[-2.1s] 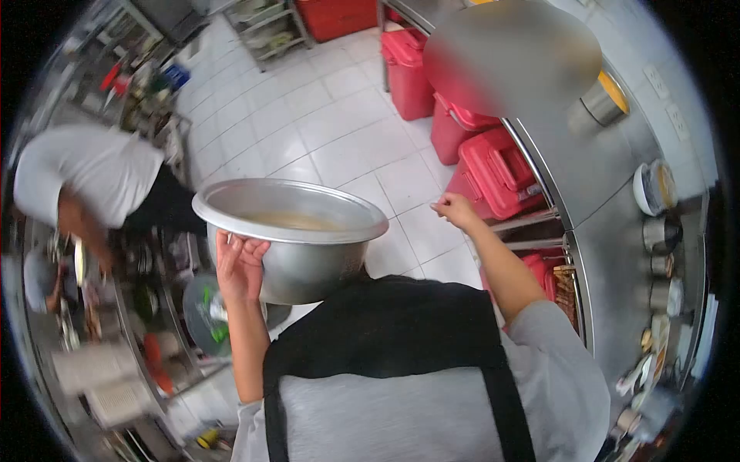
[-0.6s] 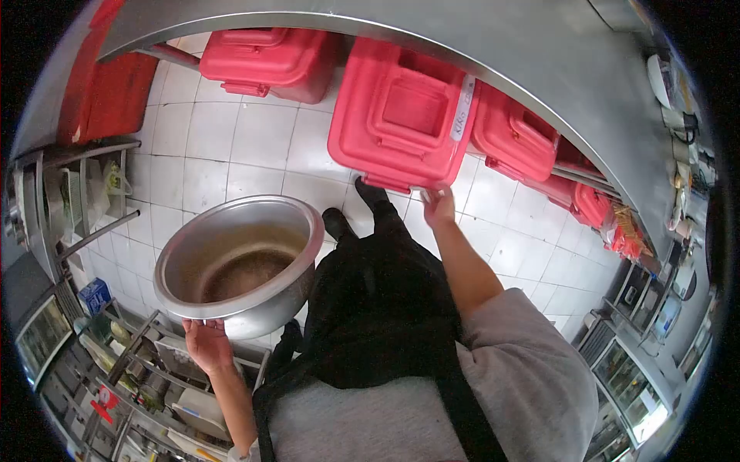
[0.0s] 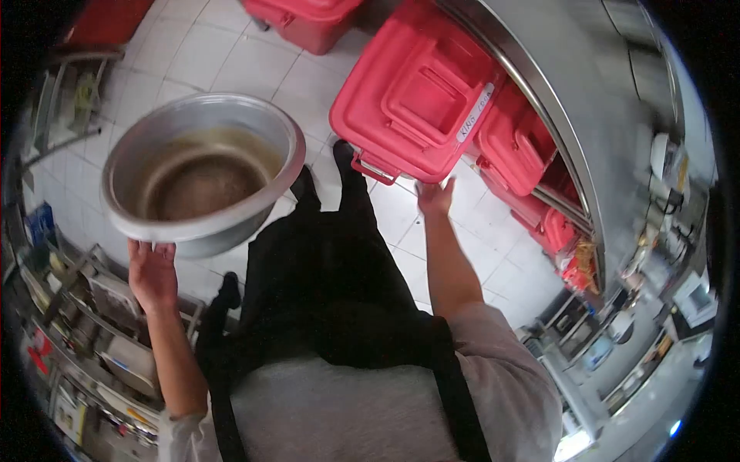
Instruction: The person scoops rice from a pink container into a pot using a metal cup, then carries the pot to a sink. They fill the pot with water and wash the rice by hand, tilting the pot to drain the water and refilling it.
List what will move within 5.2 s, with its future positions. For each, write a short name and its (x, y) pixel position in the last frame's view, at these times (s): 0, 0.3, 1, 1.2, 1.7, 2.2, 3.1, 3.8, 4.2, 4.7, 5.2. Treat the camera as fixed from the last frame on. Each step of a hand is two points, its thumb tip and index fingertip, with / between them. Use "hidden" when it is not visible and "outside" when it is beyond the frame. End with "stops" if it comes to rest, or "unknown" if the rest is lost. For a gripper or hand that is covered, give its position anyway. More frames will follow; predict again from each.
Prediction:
large metal pot: (203, 173) (196, 189) (172, 210) (155, 201) (150, 208) (188, 178) (223, 168) (269, 210) (291, 230) (294, 232) (312, 214)
large pink lid with white label: (416, 92) (413, 92) (421, 73) (408, 74) (402, 74) (424, 149) (638, 236) (631, 163) stops
smaller pink lid: (517, 139) (517, 139) (517, 139) (517, 139) (517, 139) (517, 139) (517, 139) (517, 139) (515, 142) (547, 154) (511, 98)
left hand: (141, 249)/(138, 220) (142, 256)/(139, 230) (113, 270)/(109, 249) (98, 268)/(94, 249) (96, 261)/(92, 240) (106, 230)/(111, 216) (129, 188)/(135, 189) (202, 292)/(203, 289) (235, 294)/(235, 282) (246, 297)/(241, 281) (264, 295)/(261, 274)
right hand: (454, 178)/(433, 171) (461, 163)/(436, 169) (508, 116)/(479, 108) (478, 124)/(454, 122) (467, 114)/(450, 99) (478, 209)/(451, 202) (627, 295)/(629, 260) (486, 196)/(479, 206) (537, 184)/(524, 175) (567, 205)/(566, 198) (541, 125)/(524, 111)

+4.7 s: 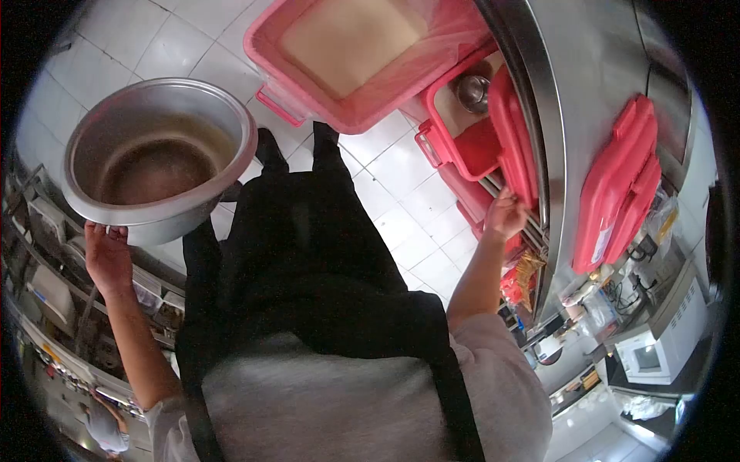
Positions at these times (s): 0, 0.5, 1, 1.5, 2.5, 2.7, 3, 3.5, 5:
large metal pot: (160, 159) (188, 142) (197, 145) (195, 141) (92, 289) (138, 166) (200, 87) (203, 95) (170, 115)
smaller pink lid: (512, 136) (486, 64) (471, 56) (458, 34) stops
metal cup: (473, 94) (473, 94) (474, 98) (475, 102) (482, 195) (472, 202) (423, 102) (374, 1) hidden
left hand: (93, 228)/(96, 209) (109, 229)/(112, 204) (117, 223)/(118, 205) (124, 223)/(125, 205) unknown
right hand: (521, 205)/(523, 197) (515, 105)/(498, 84) (462, 91)/(448, 92) (518, 98)/(511, 92) (498, 217)/(489, 199) (490, 219)/(475, 200) (435, 133)/(459, 110) (357, 21)/(374, 3) (193, 158)/(116, 136)

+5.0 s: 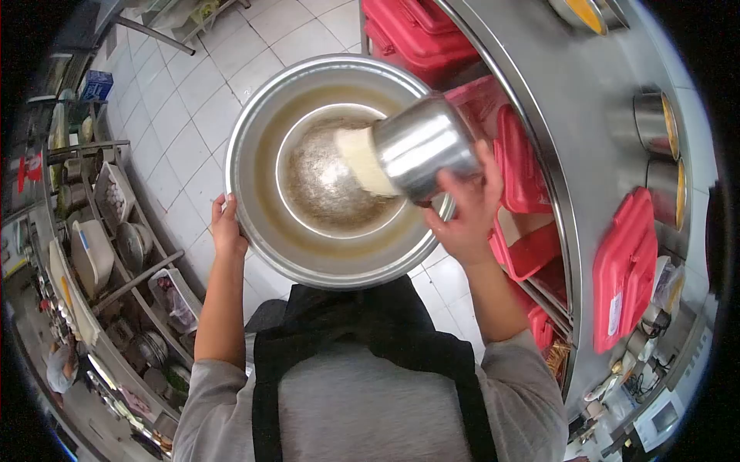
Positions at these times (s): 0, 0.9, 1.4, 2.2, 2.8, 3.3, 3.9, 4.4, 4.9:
metal cup: (425, 148) (439, 141) (441, 150) (421, 145) (463, 135) (427, 144) (511, 168) (446, 155) (459, 131)
right hand: (429, 199)/(439, 174) (438, 153)/(447, 137) (449, 158)/(451, 144) (424, 190)/(421, 184) (456, 145)/(465, 133) (421, 148)/(422, 135) (525, 195)/(537, 172) (442, 196)/(447, 194) (452, 140)/(461, 132)

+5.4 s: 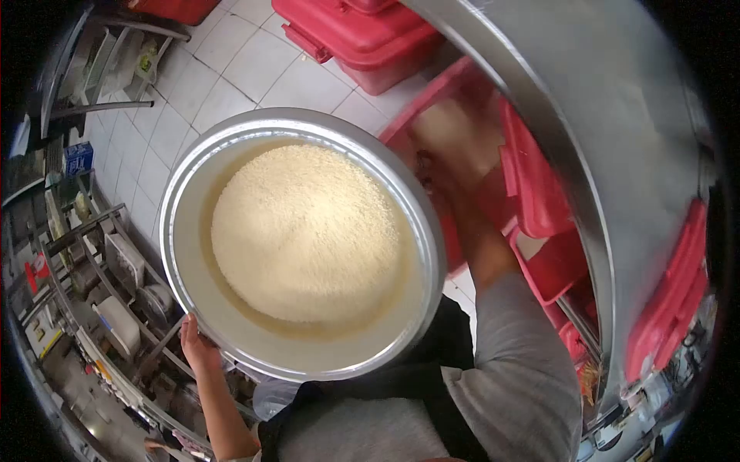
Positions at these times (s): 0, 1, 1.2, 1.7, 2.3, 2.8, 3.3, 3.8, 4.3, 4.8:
large metal pot: (302, 244) (289, 265) (301, 248) (301, 242) (300, 248) (285, 269) (301, 245) (299, 239) (298, 245) (271, 296)
metal cup: (423, 169) (464, 180) (470, 172) (464, 169) (457, 165) (407, 190) (444, 135) (412, 154) (452, 167) (453, 163)
left hand: (189, 314)/(195, 310) (195, 326)/(198, 320) (194, 320)/(196, 314) (188, 318)/(191, 308) (190, 323)/(194, 317) (194, 329)/(197, 322) (188, 318)/(195, 308) (187, 314)/(191, 304) (186, 321)/(193, 311) (189, 340)/(196, 328)
right hand: (420, 174)/(418, 154) (416, 347)/(402, 386) (462, 232)/(466, 209) (406, 153)/(413, 138) (481, 206)/(492, 175) (364, 367)/(344, 378) (445, 173)/(445, 149) (402, 150)/(403, 141) (471, 199)/(476, 170) (392, 411)/(446, 413)

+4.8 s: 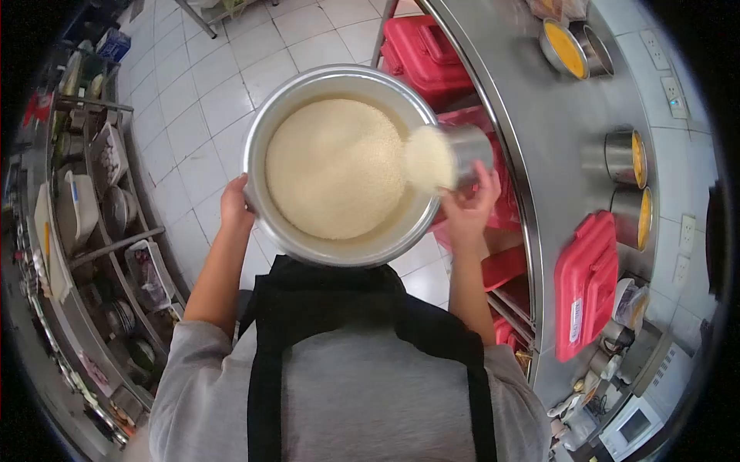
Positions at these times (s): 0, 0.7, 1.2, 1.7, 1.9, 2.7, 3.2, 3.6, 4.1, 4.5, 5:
large metal pot: (341, 165) (346, 158) (340, 132) (229, 56) (173, 61) (142, 216) (129, 214) (125, 196) (158, 182) (202, 167) (218, 160)
large pink lid with white label: (586, 284) (586, 284) (586, 284) (586, 284) (586, 284) (586, 284) (586, 284) (586, 284) (586, 284) (587, 288) (540, 325)
smaller pink lid: (505, 191) (505, 191) (505, 191) (505, 191) (505, 191) (475, 212) (475, 233) (496, 252) (490, 252) (499, 250) (499, 250)
metal cup: (449, 158) (443, 190) (422, 165) (422, 172) stops
left hand: (244, 175)/(248, 175) (242, 153)/(247, 155) (250, 92)/(252, 99) outside outside (74, 202)/(70, 193) (54, 187)/(55, 186) (57, 150)/(58, 149) (87, 113)/(89, 115) (129, 90)/(132, 95) (152, 50)/(153, 55)
right hand: (445, 192)/(480, 163) (479, 202)/(487, 197) (444, 148)/(446, 146) (301, 104)/(296, 121) (260, 131)/(251, 156) (511, 243)/(504, 241) (513, 264)/(511, 276) (498, 235)/(513, 233) (477, 237)/(487, 230) (577, 319)/(593, 315) (536, 382)/(537, 366)

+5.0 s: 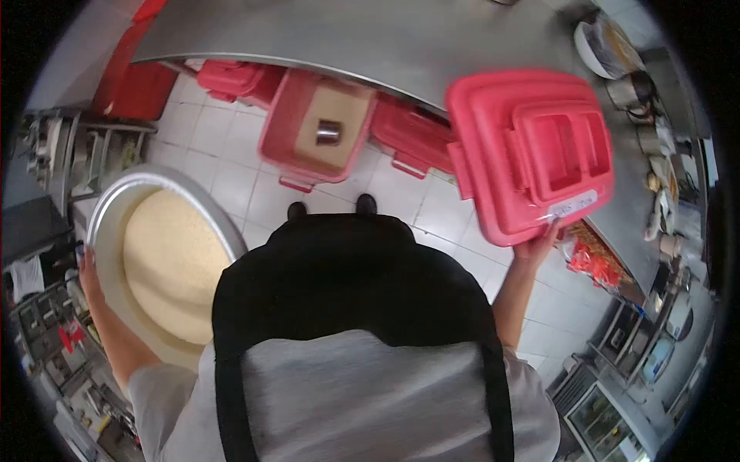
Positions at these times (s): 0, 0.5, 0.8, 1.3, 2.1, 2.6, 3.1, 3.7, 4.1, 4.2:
large metal pot: (165, 263) (141, 269) (131, 280) (124, 272) (134, 235) (125, 186) (122, 174) (123, 186) (156, 205) (164, 204)
large pink rice bin: (318, 129) (318, 129) (318, 129) (318, 129) (302, 140) (276, 102) (273, 89) (273, 113) (304, 133) (304, 133)
large pink lid with white label: (532, 152) (455, 261) (350, 219) (320, 120) (303, 124) (272, 97) (266, 82) (272, 87) (301, 106) (301, 106)
left hand: (85, 249)/(91, 249) (78, 252)/(84, 251) (74, 264)/(78, 265) (70, 260)/(73, 261) (68, 221)/(71, 216) (73, 169)/(74, 180) (67, 166)/(69, 177) (68, 156)/(66, 166) (98, 138)/(91, 133) (106, 133)/(99, 126)
right hand: (562, 219)/(552, 199) (462, 330)/(451, 297) (375, 278)/(358, 258) (361, 110)/(348, 117) (292, 142)/(307, 126) (299, 41)/(277, 50) (296, 43)/(280, 54) (281, 80)/(287, 90) (338, 347)/(343, 346) (333, 371)/(335, 371)

